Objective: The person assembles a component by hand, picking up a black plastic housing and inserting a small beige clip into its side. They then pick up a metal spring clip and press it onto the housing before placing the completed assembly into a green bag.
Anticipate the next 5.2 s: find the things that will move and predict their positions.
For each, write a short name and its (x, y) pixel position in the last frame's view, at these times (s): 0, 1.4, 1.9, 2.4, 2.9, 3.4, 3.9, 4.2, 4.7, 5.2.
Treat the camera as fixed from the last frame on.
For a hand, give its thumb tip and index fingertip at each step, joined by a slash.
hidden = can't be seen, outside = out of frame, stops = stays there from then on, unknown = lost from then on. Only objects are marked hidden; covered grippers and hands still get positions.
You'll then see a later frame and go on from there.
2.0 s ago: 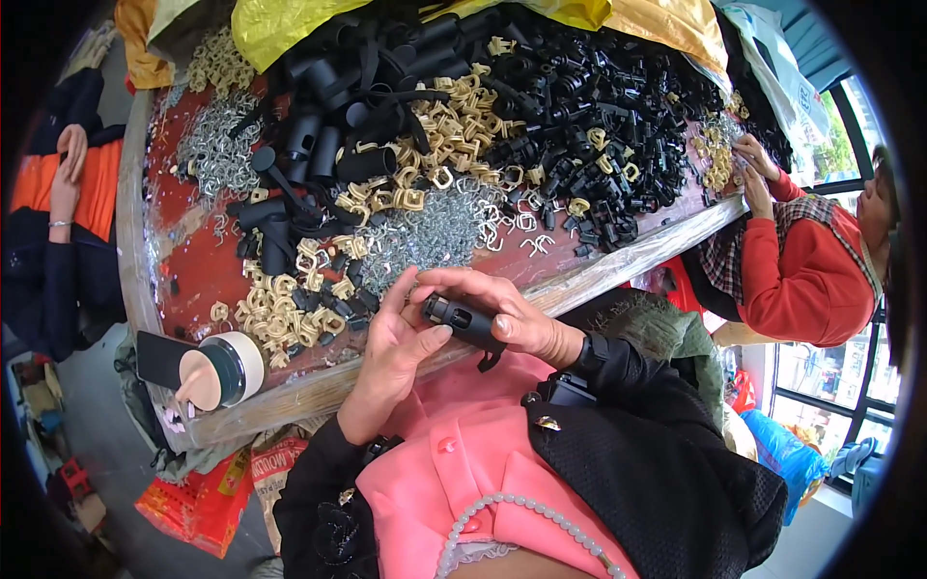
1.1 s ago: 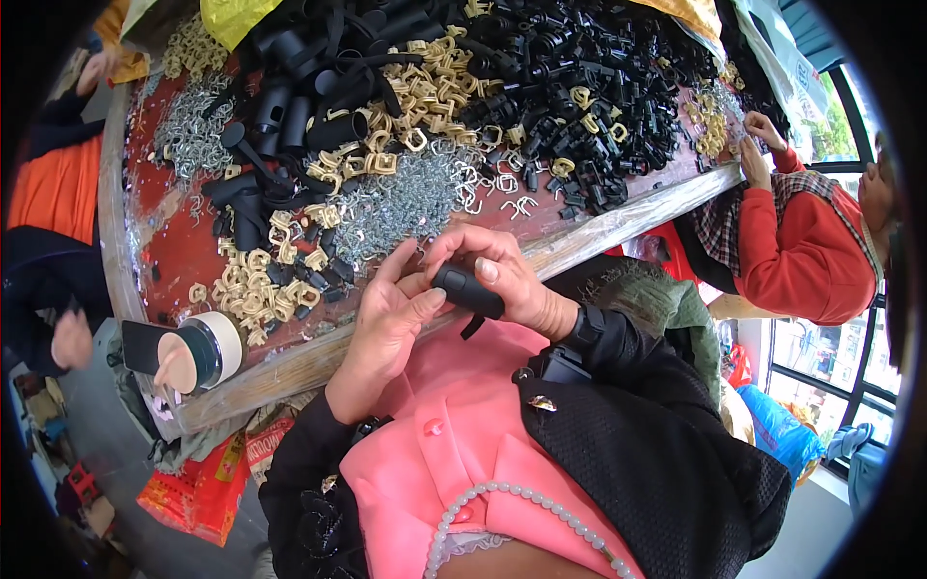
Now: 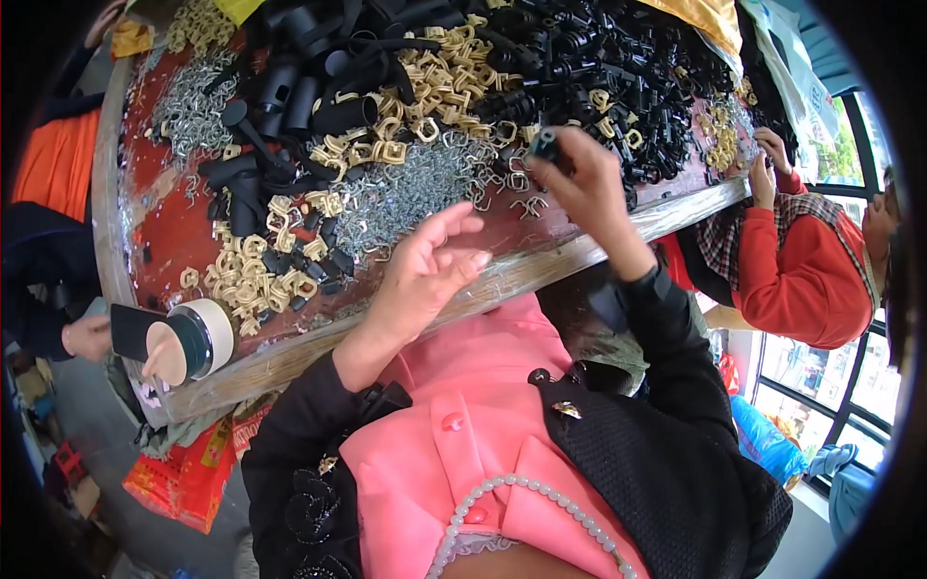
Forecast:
black plastic housing: (546, 146) (418, 242) (390, 237) (405, 246) (414, 239) (430, 253) (441, 256) (434, 245) (432, 240) (431, 235)
U-shaped metal clip: hidden hidden hidden hidden hidden hidden hidden hidden (513, 180) (453, 230)
left hand: (476, 248)/(472, 210) (439, 247)/(430, 234) (423, 234)/(416, 228) (434, 247)/(428, 234) (410, 240)/(429, 222) (406, 251)/(433, 235) (431, 267)/(450, 252) (419, 257)/(436, 248) (417, 254)/(434, 242) (417, 255)/(431, 233)
right hand: (531, 168)/(533, 146) (450, 224)/(451, 228) (446, 234)/(448, 236) (449, 236)/(448, 243) (448, 243)/(451, 244) (455, 261)/(447, 248) (456, 276)/(450, 268) (489, 205)/(486, 194) (515, 187)/(523, 188) (461, 228)/(465, 240)

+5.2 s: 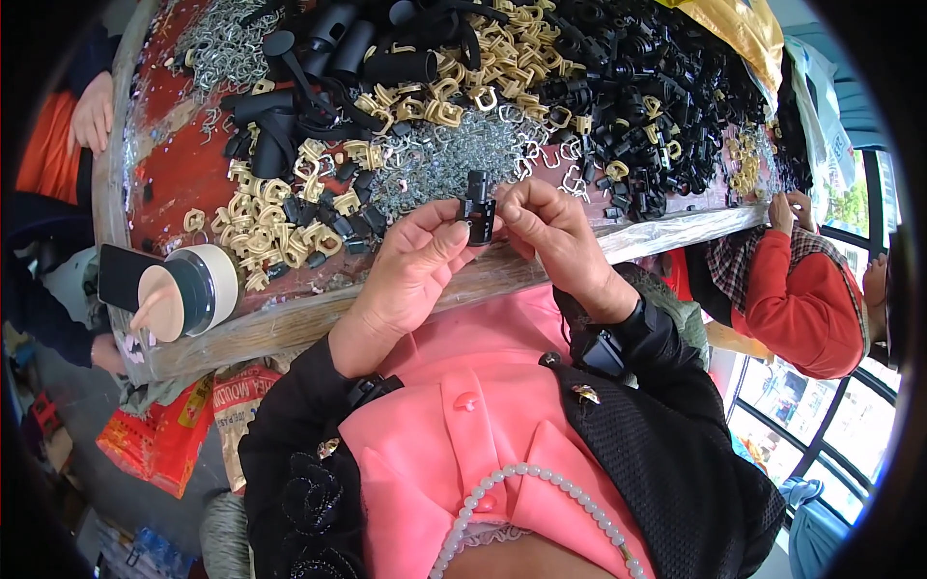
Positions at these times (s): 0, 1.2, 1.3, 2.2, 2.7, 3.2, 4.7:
black plastic housing: (477, 208) (483, 219) (484, 219) (483, 226) (437, 216) (447, 196) (469, 220)
beige plastic clip: hidden hidden hidden hidden hidden (474, 212) (470, 231)
U-shaped metal clip: (497, 207) (490, 228) (490, 228) (459, 227) (441, 227) (453, 207) hidden
left hand: (460, 226)/(475, 206) (459, 232)/(478, 215) (461, 234)/(480, 217) (465, 243)/(481, 229) (425, 234)/(442, 217) (436, 215)/(451, 197) (450, 233)/(467, 219)
right hand: (507, 206)/(507, 219) (505, 227)/(509, 229) (504, 228)/(510, 228) (495, 243)/(506, 233) (464, 131)/(461, 118) (473, 225)/(471, 193) (491, 217)/(487, 223)

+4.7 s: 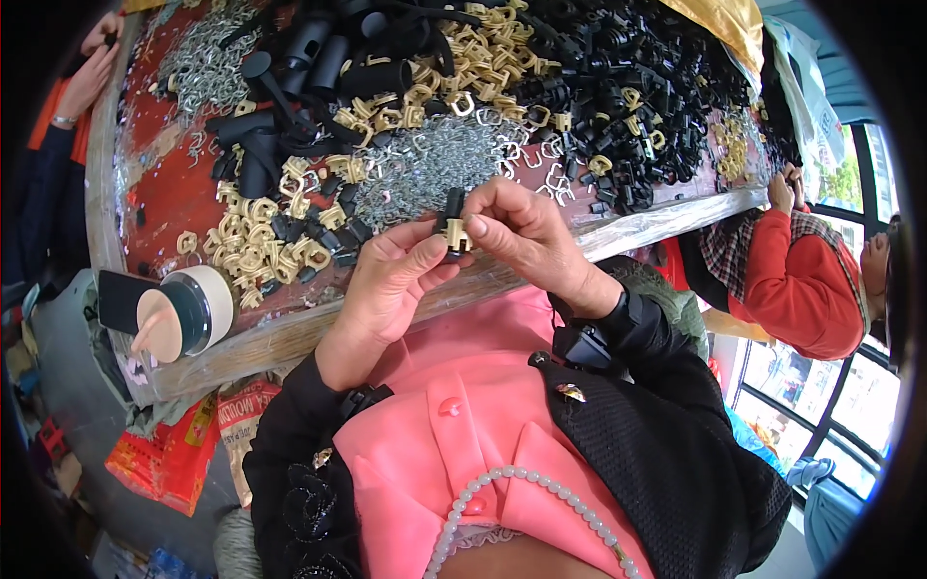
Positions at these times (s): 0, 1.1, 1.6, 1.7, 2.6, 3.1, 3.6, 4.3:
black plastic housing: (453, 226) (453, 223) (450, 226) (448, 223) (468, 224) (448, 234) (436, 231) (465, 258)
black outer tube with strap: (375, 78) (375, 78) (375, 78) (375, 78) (375, 78) (375, 78) (478, 57) (506, 252)
beige plastic clip: (455, 236) (449, 232) (448, 238) (447, 233) (444, 239) (442, 243) (428, 239) (453, 255)
left hand: (436, 240)/(453, 225) (425, 230)/(441, 230) (435, 237)/(453, 232) (437, 234)/(454, 227) (462, 245)/(473, 232) (438, 249)/(453, 238) (421, 243)/(428, 221) (459, 260)/(461, 239)
right hand: (474, 221)/(471, 227) (461, 222)/(468, 221) (590, 181)/(591, 169) (587, 176)/(588, 166) (471, 232)/(482, 225) (421, 99)/(417, 68) (490, 82)/(483, 40) (498, 237)/(495, 221)

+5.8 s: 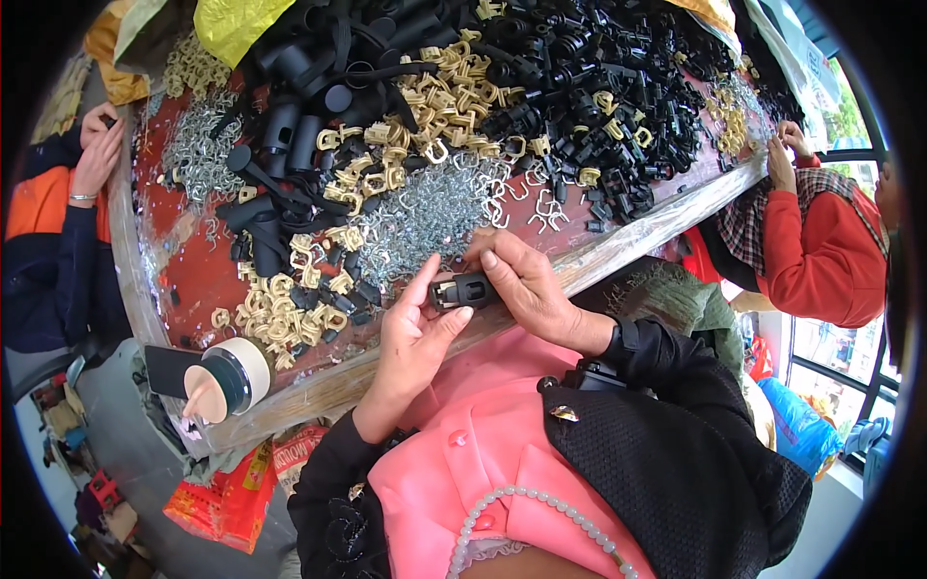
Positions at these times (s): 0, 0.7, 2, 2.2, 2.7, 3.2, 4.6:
left hand: (468, 311)/(437, 255) (462, 313)/(438, 253) (493, 288)/(498, 259) (493, 290)/(500, 262) (471, 264)/(468, 232) (502, 139)/(496, 110) (443, 283)/(434, 267)
right hand: (484, 255)/(473, 259) (487, 364)/(427, 274) (721, 342)/(722, 342) (729, 327)/(737, 329) (566, 213)/(569, 191) (557, 203)/(563, 185) (519, 183)/(524, 178)

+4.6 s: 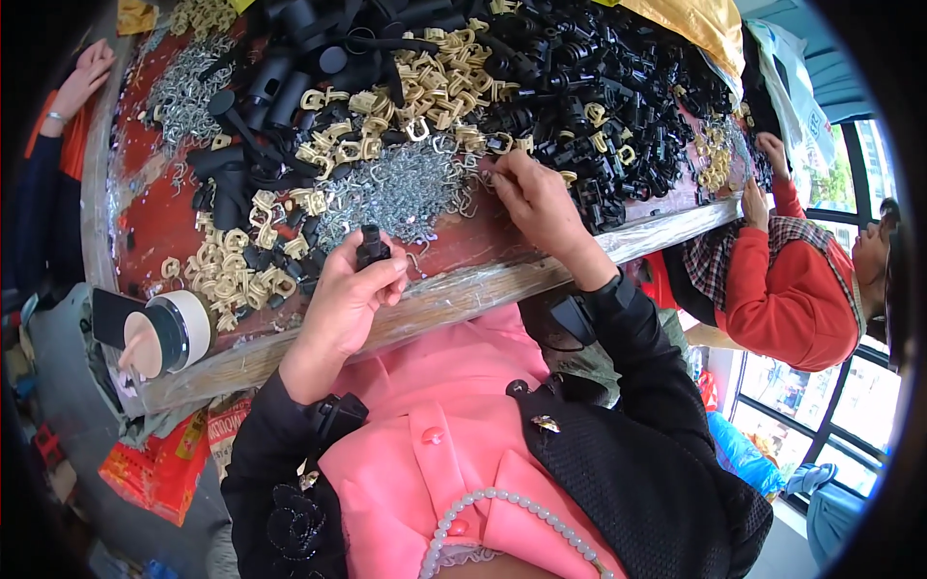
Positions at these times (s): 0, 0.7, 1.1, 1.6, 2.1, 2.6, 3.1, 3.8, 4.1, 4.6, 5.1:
black plastic housing: (372, 249) (418, 241) (440, 231) (439, 246) (421, 244) (390, 235) (393, 244) (408, 234) (435, 240) (442, 244) (414, 250)
small metal spring: (487, 177) (449, 231) (468, 213) hidden hidden hidden hidden (453, 236) (455, 237) (454, 251) (450, 247)
left hand: (402, 262)/(395, 245) (448, 243)/(444, 246) (459, 245)/(456, 227) (447, 249)/(448, 228) (443, 244)/(437, 241) (424, 233)/(417, 233) (428, 240)/(419, 240) (432, 238)/(439, 234) (422, 238)/(445, 231) (423, 245)/(448, 234) (445, 262)/(443, 246)
right hand: (496, 177)/(502, 172) (455, 231)/(453, 238) (474, 213)/(476, 225) (465, 229)/(461, 241) (460, 240)/(449, 238) (444, 242)/(446, 244) (444, 247)/(445, 258) (465, 238)/(459, 250) (464, 244)/(462, 250) (460, 257)/(465, 248) (460, 244)/(457, 252)

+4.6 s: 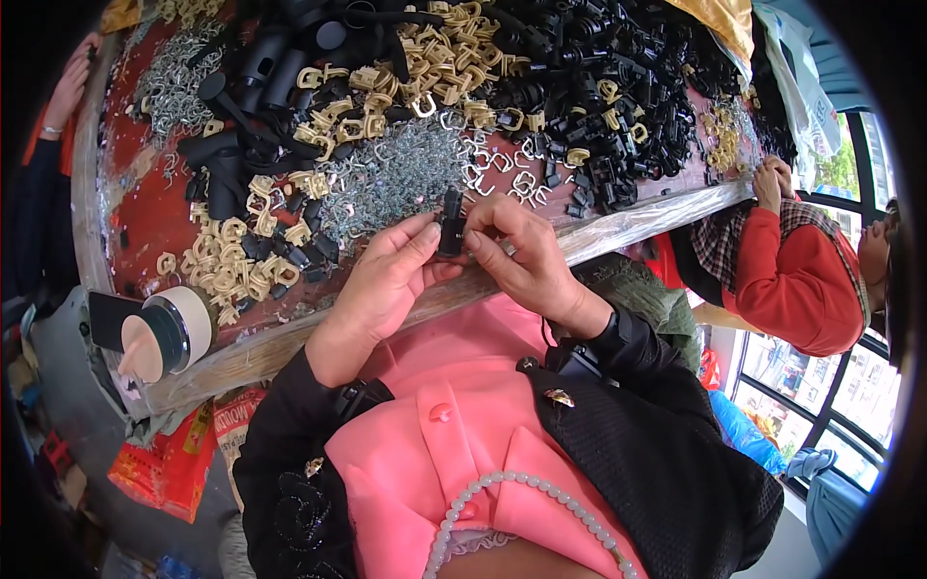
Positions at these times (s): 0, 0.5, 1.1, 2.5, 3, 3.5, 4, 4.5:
black plastic housing: (452, 224) (423, 232) (426, 222) (455, 237) (450, 229) (446, 229) (449, 226) (446, 221)
left hand: (432, 226)/(457, 214) (456, 243)/(453, 227) (441, 223)/(453, 215) (445, 243)/(466, 231) (439, 237)/(459, 226) (437, 235)/(455, 226) (436, 231)/(454, 221) (425, 232)/(446, 221)
right hand: (472, 238)/(477, 229) (472, 225)/(469, 233) (472, 230)/(469, 236) (470, 253)/(469, 247) (467, 246)/(465, 242) (466, 245)/(464, 239) (464, 241)/(459, 233) (481, 246)/(475, 232)

